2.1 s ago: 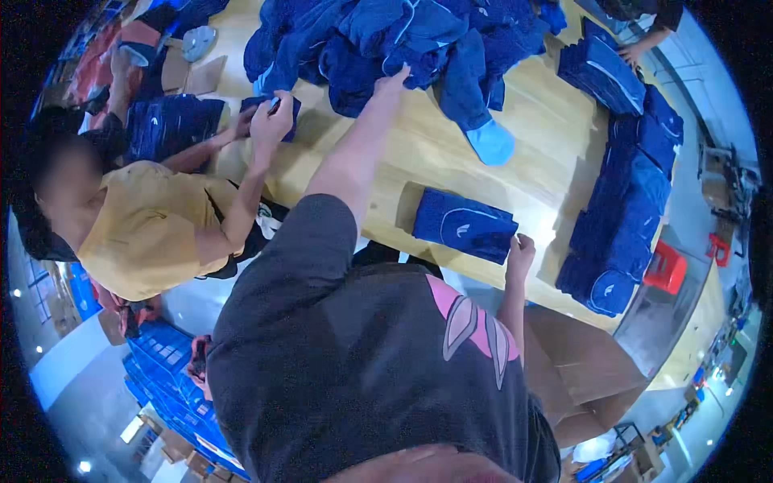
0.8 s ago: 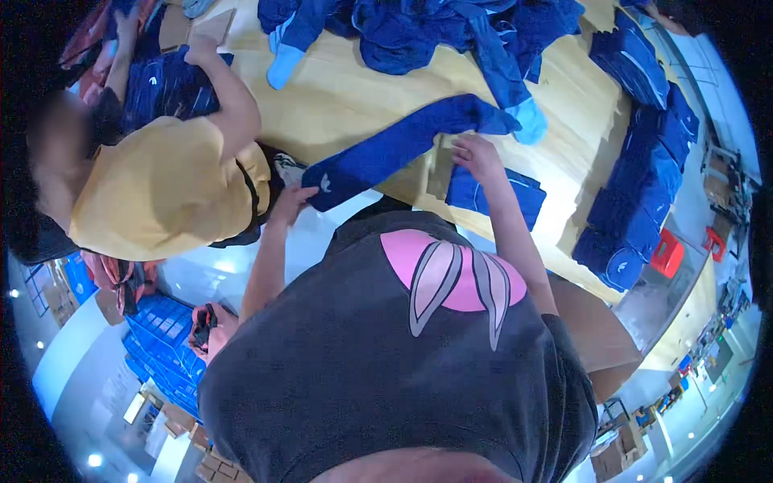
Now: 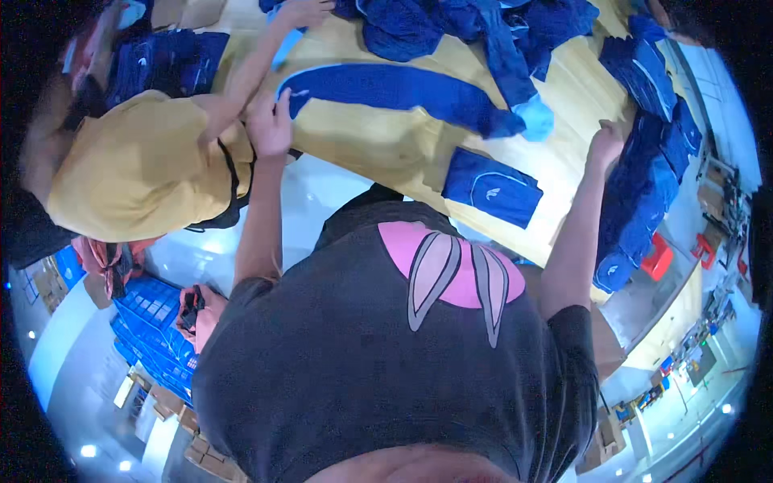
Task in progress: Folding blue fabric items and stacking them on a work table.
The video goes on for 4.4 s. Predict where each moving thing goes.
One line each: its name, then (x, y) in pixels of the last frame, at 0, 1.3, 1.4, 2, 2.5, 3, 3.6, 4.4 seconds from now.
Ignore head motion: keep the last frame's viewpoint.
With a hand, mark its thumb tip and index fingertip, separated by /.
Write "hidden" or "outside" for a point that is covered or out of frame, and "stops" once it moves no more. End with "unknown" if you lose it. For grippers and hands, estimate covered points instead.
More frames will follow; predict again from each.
navy fabric strip with light blue end: (405, 88) (427, 121) (422, 117) (418, 120) (410, 125) (458, 124) (428, 123) (518, 155)
navy fabric strip with light blue end: (507, 63) (510, 71) (505, 63) (517, 75) (551, 73) stops
left hand: (291, 95)/(285, 102) (323, 111)/(314, 118) (313, 107)/(306, 115) (301, 108)/(293, 110) (292, 130)/(278, 130) (425, 132)/(416, 116) (359, 119)/(348, 119) (429, 122)/(427, 120)
right hand: (598, 131)/(591, 122) (529, 115)/(534, 120) (533, 111)/(532, 110) (564, 133)/(557, 123) (599, 122)/(591, 118) (538, 125)/(537, 127) (404, 134)/(410, 126) (549, 171)/(549, 178)

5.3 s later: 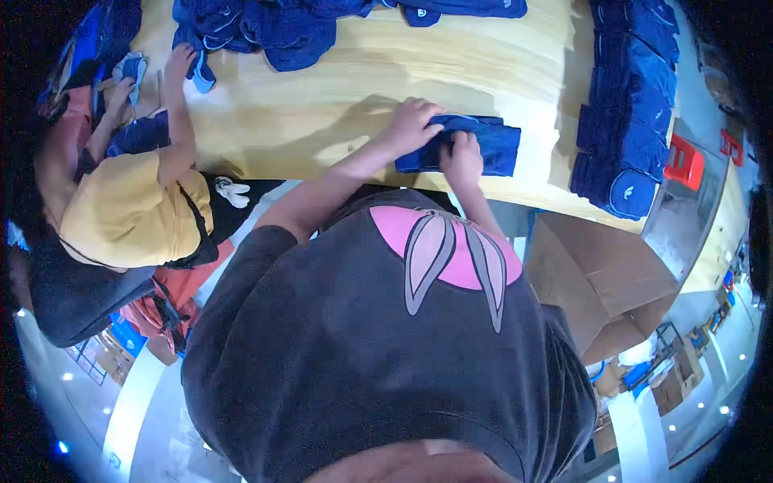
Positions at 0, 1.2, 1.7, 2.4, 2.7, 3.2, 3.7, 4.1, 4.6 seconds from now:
navy fabric strip with light blue end: (465, 144) (428, 139) (428, 139) (428, 139) (428, 139) (428, 139) hidden hidden hidden
navy fabric strip with white logo: hidden (296, 26) (313, 41) (346, 113) (325, 102) (377, 91) (476, 145) (463, 134) (453, 141)
navy fabric strip with light blue piping: hidden (291, 15) (304, 33) (344, 92) (320, 77) (337, 96) (337, 96) (337, 96) (349, 94)
left hand: (440, 125)/(441, 112) (315, 48)/(287, 42) (328, 73)/(326, 64) (308, 116)/(302, 111) (285, 95)/(280, 84) (363, 109)/(370, 89) (403, 116)/(413, 111) (413, 121)/(406, 114) (324, 102)/(315, 93)
right hand: (446, 147)/(456, 141) (450, 139)/(449, 136) (444, 125)/(441, 117) (354, 119)/(360, 108) (378, 63)/(378, 63) (383, 87)/(376, 80) (541, 148)/(538, 128) (510, 135)/(525, 114) (491, 131)/(497, 110)

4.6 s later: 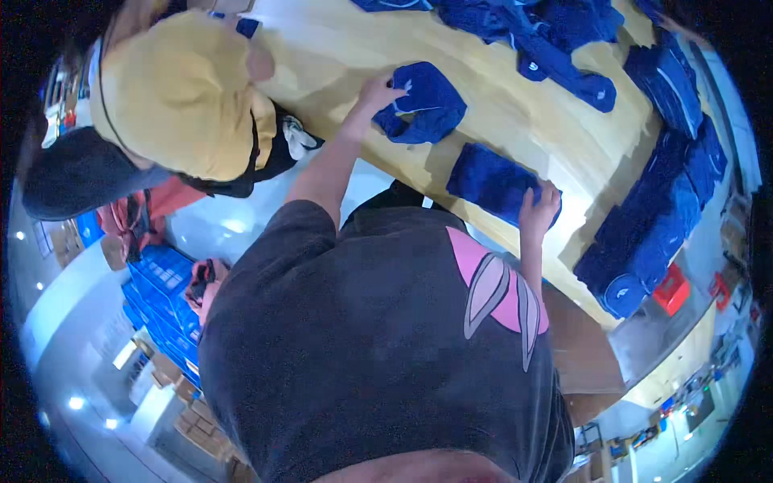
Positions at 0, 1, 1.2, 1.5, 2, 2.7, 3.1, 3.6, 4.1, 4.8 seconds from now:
navy fabric strip with light blue piping: (423, 101) (472, 108) (470, 108) (491, 116) (458, 90) (455, 91) (531, 191) (510, 190) stops
navy fabric strip with light blue piping: hidden hidden hidden hidden hidden hidden hidden hidden outside (420, 120)
navy fabric strip with light blue end: (574, 78) (574, 78) (574, 78) (574, 78) (574, 78) (574, 78) (574, 78) (574, 78) (574, 78) (523, 126)
left hand: (401, 97)/(396, 85) (418, 105)/(419, 74) (425, 97)/(426, 74) (450, 115)/(457, 103) (406, 97)/(410, 74) (415, 77)/(410, 71) (481, 152)/(484, 139) (471, 128)/(474, 114) (472, 25)/(470, 15) (380, 136)/(376, 133)
right hand: (527, 192)/(540, 178) (513, 108)/(508, 99) (507, 114)/(503, 102) (539, 131)/(541, 113) (521, 123)/(517, 102) (497, 99)/(504, 100) (580, 210)/(587, 208) (521, 196)/(541, 185) (530, 222)/(545, 212) (478, 133)/(486, 113)

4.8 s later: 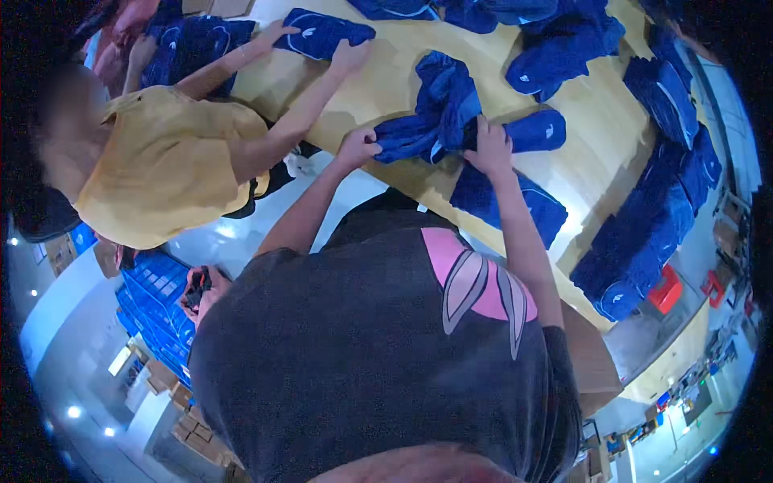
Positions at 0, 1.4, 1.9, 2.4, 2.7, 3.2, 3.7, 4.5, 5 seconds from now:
navy fabric strip with light blue piping: (417, 130) (402, 129) (404, 125) (523, 182) (517, 194) (519, 192) (567, 226) (548, 178) (503, 195)
navy fabric strip with light blue end: (519, 133) (538, 79) stops
left hand: (377, 148)/(372, 144) (360, 129)/(354, 114) (363, 132)/(357, 114) (449, 163)/(470, 143) (465, 204)/(482, 193) (492, 173)/(501, 165) (548, 210)/(548, 193) (495, 177)/(502, 153) (455, 191)/(452, 161)
right hand: (476, 143)/(483, 122) (458, 119)/(454, 121) (445, 125)/(445, 121) (580, 216)/(588, 211) (548, 234)/(563, 225) (556, 231)/(567, 214) (619, 260)/(632, 246) (593, 251)/(601, 238) (548, 233)/(558, 216)

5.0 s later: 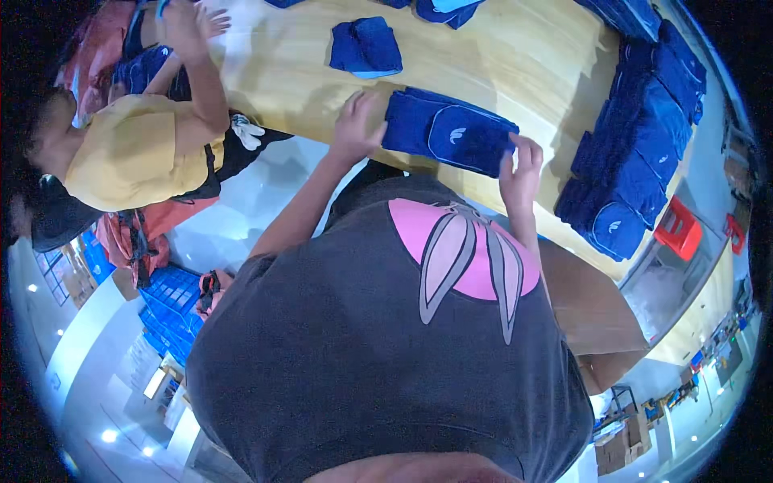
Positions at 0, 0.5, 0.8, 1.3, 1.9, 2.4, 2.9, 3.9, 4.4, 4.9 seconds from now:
navy fabric strip with light blue end: (366, 47) (366, 47) (377, 47) (332, 40) (375, 89) (456, 136) (434, 124) stops
navy fabric strip with light blue end: (449, 11) (449, 11) (449, 11) (449, 11) (449, 11) (449, 11) outside (316, 80) (231, 58) (341, 34)
left hand: (387, 130)/(380, 103) (406, 94)/(404, 71) (359, 52)/(344, 56) (328, 49)/(339, 28) (339, 77)/(352, 66) (408, 116)/(420, 98) (444, 25)/outside (286, 163)/(282, 164) (260, 96)/(250, 86) (221, 102)/(221, 100)
right hand: (502, 156)/(506, 133) (476, 142)/(483, 124) (484, 127)/(488, 111) (439, 83)/(442, 75) (441, 88)/(439, 83) (503, 168)/(514, 170) (461, 142)/(479, 122) (412, 65)/(411, 51) (294, 84)/(287, 55) (460, 5)/(463, 4)

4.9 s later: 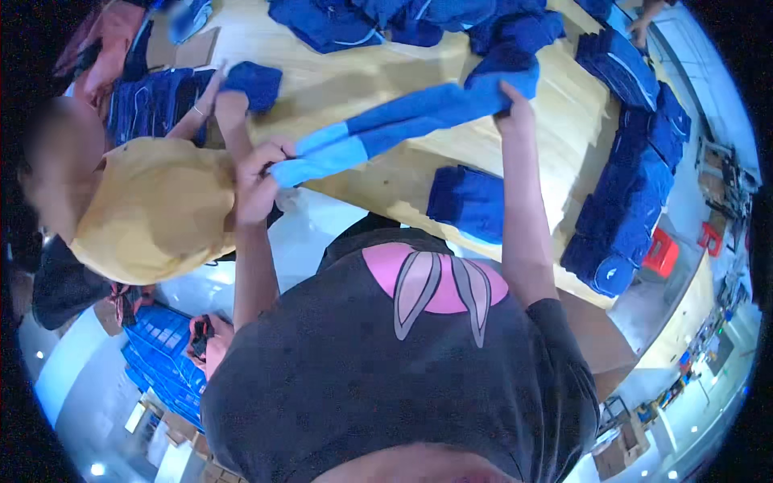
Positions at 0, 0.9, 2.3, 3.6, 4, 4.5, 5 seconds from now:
navy fabric strip with light blue end: (417, 115) (410, 138) (440, 138) (438, 135) (437, 135) (517, 190) (517, 226)
navy fabric piece with round white logo: (513, 39) (513, 39) (513, 39) (513, 39) (513, 39) (513, 39) (507, 74)
left hand: (288, 175)/(286, 172) (294, 165)/(286, 159) (310, 136)/(304, 125) (458, 143)/(454, 131) (385, 122)/(371, 121) (445, 156)/(441, 153) (464, 87)/(450, 81)
right hand: (503, 84)/(502, 80) (528, 122)/(526, 120) (590, 133)/(591, 129) (493, 142)/(491, 135) (482, 126)/(487, 129) (555, 195)/(557, 183) (552, 232)/(552, 229)

